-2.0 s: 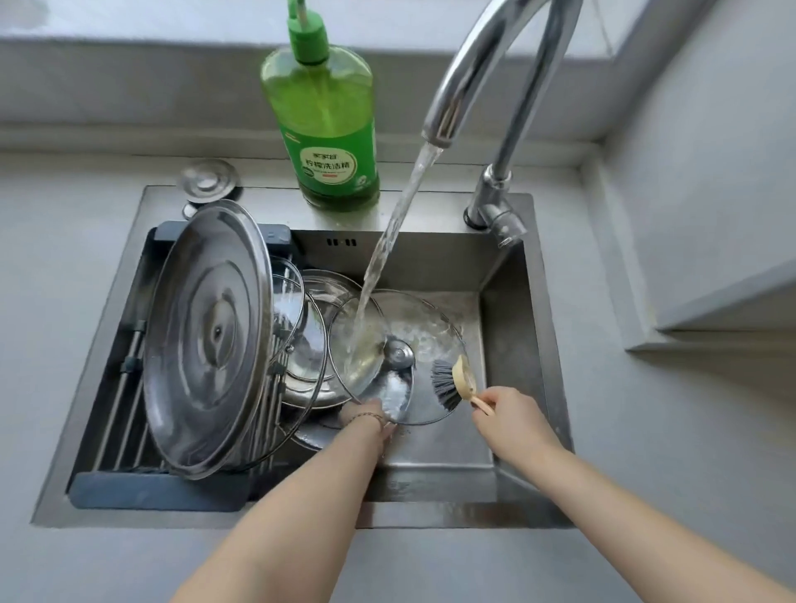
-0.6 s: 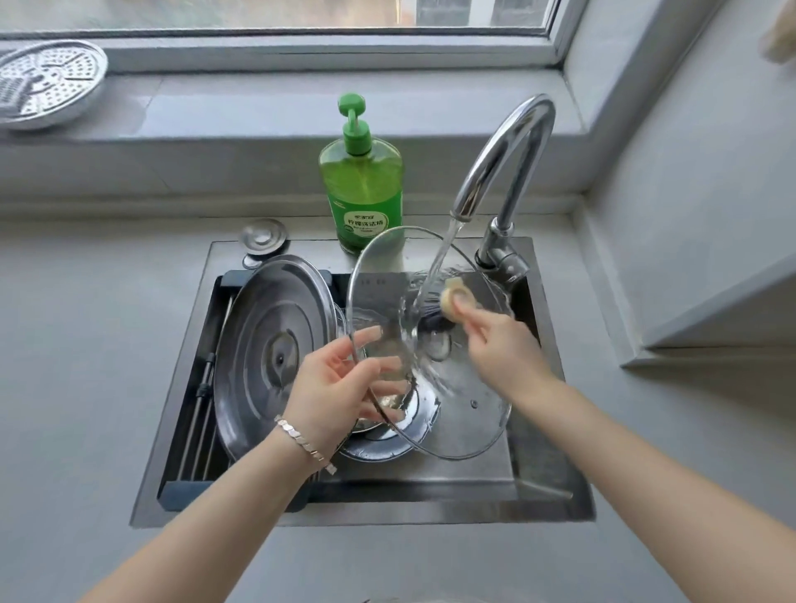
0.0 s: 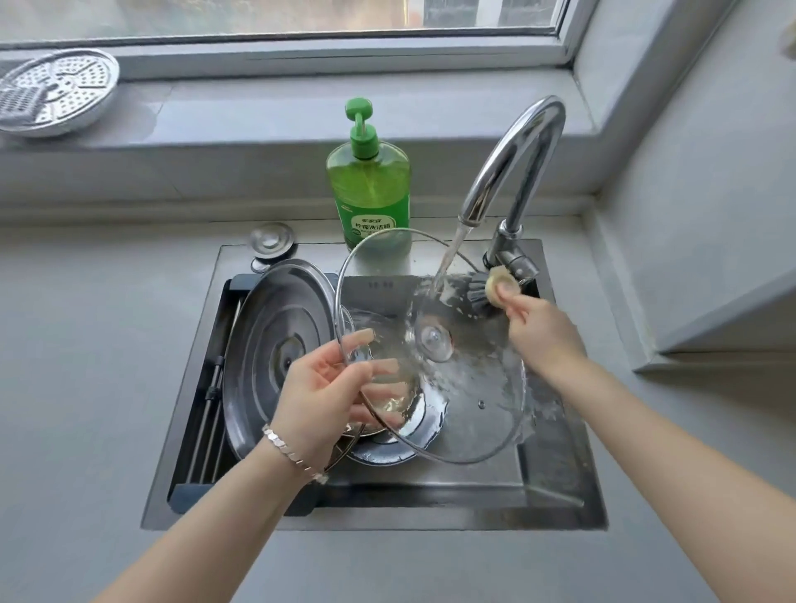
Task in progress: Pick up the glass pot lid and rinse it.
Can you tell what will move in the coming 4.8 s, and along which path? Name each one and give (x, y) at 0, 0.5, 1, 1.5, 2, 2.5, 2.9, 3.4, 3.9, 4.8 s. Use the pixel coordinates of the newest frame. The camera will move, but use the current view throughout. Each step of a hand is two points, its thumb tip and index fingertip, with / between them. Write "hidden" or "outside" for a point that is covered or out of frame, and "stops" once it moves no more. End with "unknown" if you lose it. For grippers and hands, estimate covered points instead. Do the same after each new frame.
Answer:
glass pot lid with metal knob: (430, 344) (423, 324) (445, 362) (532, 418) (492, 372) (447, 391) (434, 372) (418, 373) (435, 367) (428, 351)
dish brush with beige handle: (495, 288) (458, 375) (517, 400) (590, 286) (630, 331) (483, 323) (491, 315) (418, 348) (450, 296) (426, 300)
left hand: (372, 367)/(378, 336) (370, 355)/(371, 323) (396, 370)/(406, 363) (477, 402)/(455, 365) (393, 358)/(419, 383) (374, 332)/(396, 363) (381, 323)/(396, 355) (369, 296)/(379, 348) (397, 296)/(414, 335) (383, 276)/(399, 320)
right hand: (506, 301)/(490, 283) (483, 404)/(455, 367) (515, 435)/(533, 416) (539, 339)/(559, 355) (582, 356)/(584, 366) (447, 357)/(461, 344) (462, 333)/(474, 334) (440, 365)/(435, 325) (461, 314)/(466, 279) (440, 316)/(431, 292)

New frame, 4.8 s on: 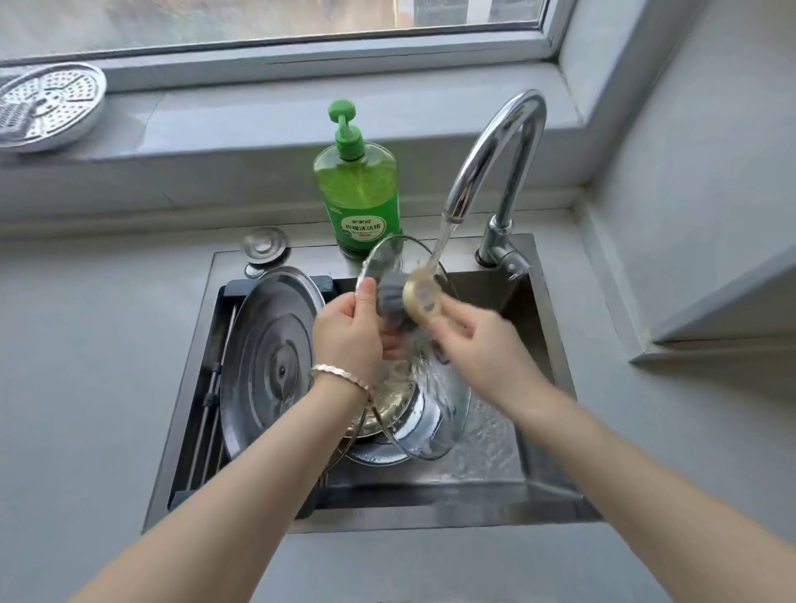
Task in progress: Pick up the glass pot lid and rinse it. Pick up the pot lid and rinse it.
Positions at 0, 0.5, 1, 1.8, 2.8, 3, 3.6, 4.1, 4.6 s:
glass pot lid with metal knob: (417, 349) (401, 324) (375, 301) (440, 361) (392, 412) (366, 415) (270, 399) (281, 392) (266, 390)
dish brush with beige handle: (414, 298) (391, 365) (464, 350) (517, 345) (443, 319) (395, 312) (185, 361) (198, 366) (395, 333)
left hand: (369, 276)/(387, 320) (332, 266)/(356, 308) (292, 258)/(324, 292) (430, 271)/(435, 300) (319, 274)/(352, 322) (249, 334)/(270, 369) (194, 423)/(201, 414) (212, 431)/(215, 419) (392, 403)/(404, 402)
right hand: (427, 314)/(419, 290) (408, 384)/(399, 340) (466, 363)/(466, 344) (523, 360)/(522, 375) (419, 368)/(426, 385) (377, 365)/(391, 386) (201, 362)/(211, 350) (202, 377)/(228, 357) (404, 352)/(413, 359)

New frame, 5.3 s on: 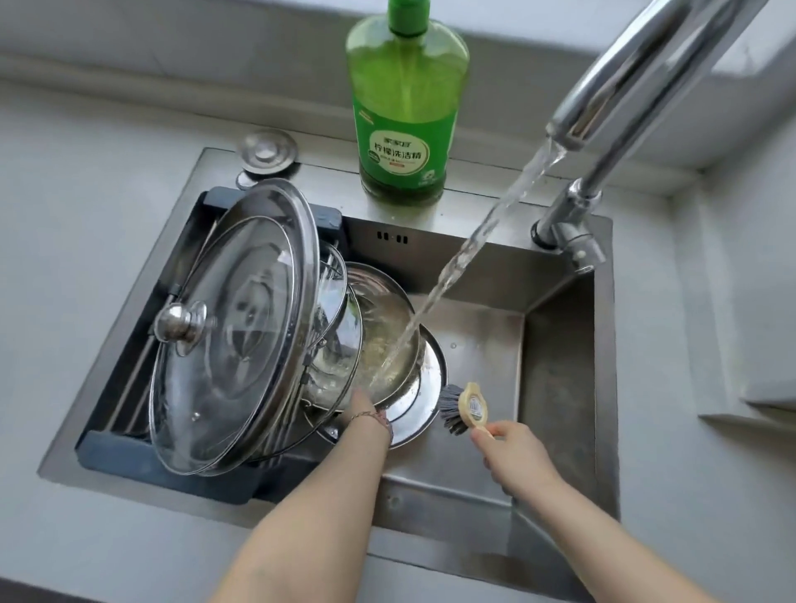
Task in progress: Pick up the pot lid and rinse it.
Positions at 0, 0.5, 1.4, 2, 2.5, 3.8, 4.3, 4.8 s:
steel pot lid with black knob: (363, 338) (372, 345) (490, 377) (485, 381) (484, 386) (451, 367) (521, 473) (582, 452)
dish brush with beige handle: (465, 408) (479, 393) (546, 387) (485, 319) (412, 288) (535, 398) (535, 397) (603, 343)
left hand: (367, 374)/(359, 395) (382, 399)/(383, 394) (402, 376)/(407, 332) (372, 403)/(402, 321) (366, 404)/(396, 308) (349, 392)/(377, 307) (454, 383)/(454, 381) (516, 315)/(490, 339)
right hand: (475, 428)/(482, 448) (487, 418)/(488, 428) (566, 413)/(548, 368) (516, 361)/(484, 309) (444, 339)/(394, 284) (566, 428)/(517, 388) (523, 457)/(566, 496) (569, 462)/(590, 413)

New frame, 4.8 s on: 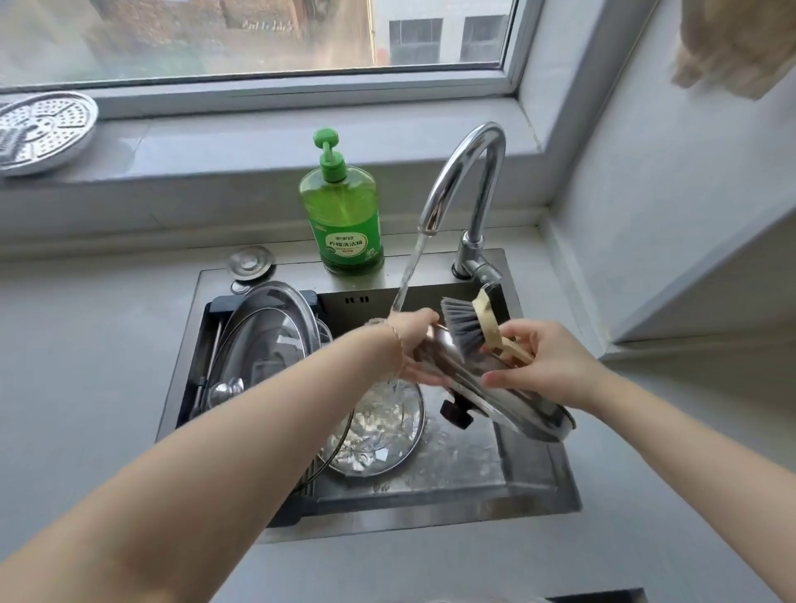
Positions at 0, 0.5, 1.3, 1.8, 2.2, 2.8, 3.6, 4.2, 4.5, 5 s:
steel pot lid with black knob: (488, 383) (435, 365) (408, 367) (400, 349) (398, 348) (386, 339) (349, 308) (370, 344) (335, 348) (218, 339)
dish brush with beige handle: (475, 322) (470, 260) (437, 302) (462, 299) (410, 291) (407, 287) (416, 358) (450, 290) (440, 347) (307, 243)
left hand: (440, 324)/(434, 345) (435, 329)/(407, 358) (355, 293)/(351, 338) (373, 285)/(358, 346) (337, 278)/(339, 323) (324, 270)/(332, 317) (274, 261)/(306, 294) (297, 236)/(317, 280) (270, 227)/(271, 295) (27, 257)/(92, 291)
right hand: (479, 388)/(480, 358) (472, 292)/(480, 270) (451, 317)/(438, 289) (475, 308)/(455, 302) (430, 307)/(413, 276) (426, 302)/(411, 269) (437, 381)/(421, 341) (461, 304)/(454, 278) (454, 364)/(455, 377) (257, 313)/(295, 286)

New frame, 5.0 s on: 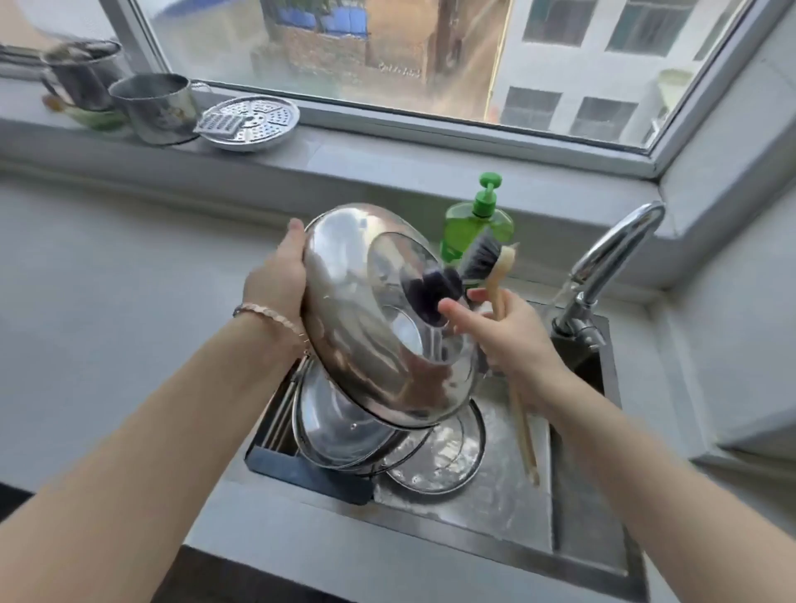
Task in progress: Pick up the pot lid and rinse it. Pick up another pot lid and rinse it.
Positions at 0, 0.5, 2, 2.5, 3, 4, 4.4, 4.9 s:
steel pot lid with black knob: (389, 316) (364, 363) (344, 373) stops
steel pot lid with white knob: (435, 450) (435, 450) (442, 426) (448, 421) (454, 416) (533, 354) (522, 347) (538, 366)
dish brush with beige handle: (491, 260) (331, 298) (524, 435) (525, 457) (545, 446) (545, 404) (536, 412) (567, 357)
left hand: (302, 214)/(328, 250) (294, 366)/(297, 374) (454, 458)/(459, 462) unknown
right hand: (439, 303)/(459, 292) (334, 352)/(351, 334) (530, 466)/(531, 474) (535, 485)/(533, 488) (557, 475)/(552, 478) (564, 426)/(542, 391) (556, 434)/(529, 404) (584, 373)/(565, 346)

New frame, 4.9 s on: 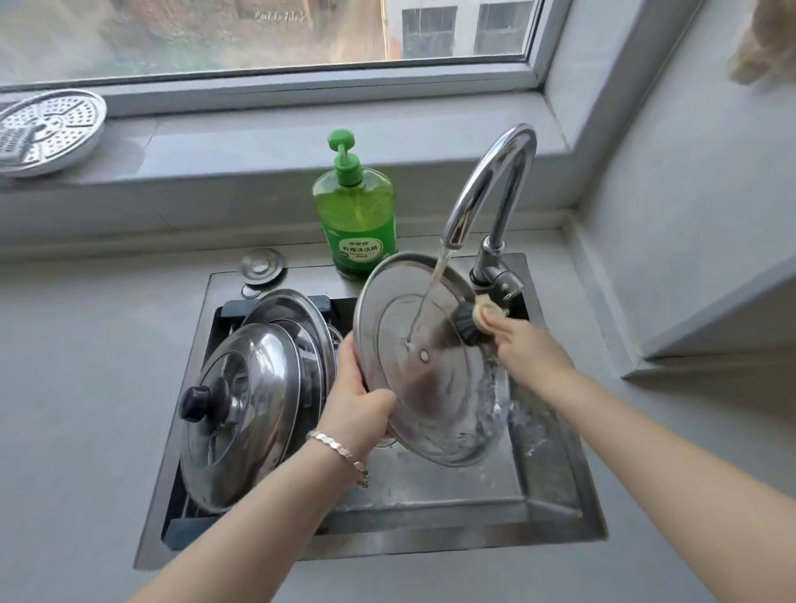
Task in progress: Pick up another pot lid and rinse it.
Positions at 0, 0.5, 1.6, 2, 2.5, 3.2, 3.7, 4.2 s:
steel pot lid with white knob: (430, 358) (468, 418) (427, 379) (423, 397) (410, 361) (418, 355) (375, 339) (352, 335)
dish brush with beige handle: (480, 318) (495, 395) (456, 314) (409, 335) (443, 303) (462, 299) (410, 373) (433, 395)
left hand: (385, 400)/(380, 327) (449, 410)/(460, 408) (362, 311)/(373, 352) (368, 315)/(382, 361) (384, 296)/(373, 352) (364, 295)/(371, 347) (305, 291)/(331, 333) (265, 299)/(302, 314)
right hand: (499, 332)/(476, 306) (500, 460)/(518, 443) (474, 332)/(457, 298) (435, 361)/(407, 324) (463, 328)/(446, 294) (476, 312)/(468, 290) (431, 404)/(411, 361) (453, 425)/(437, 386)

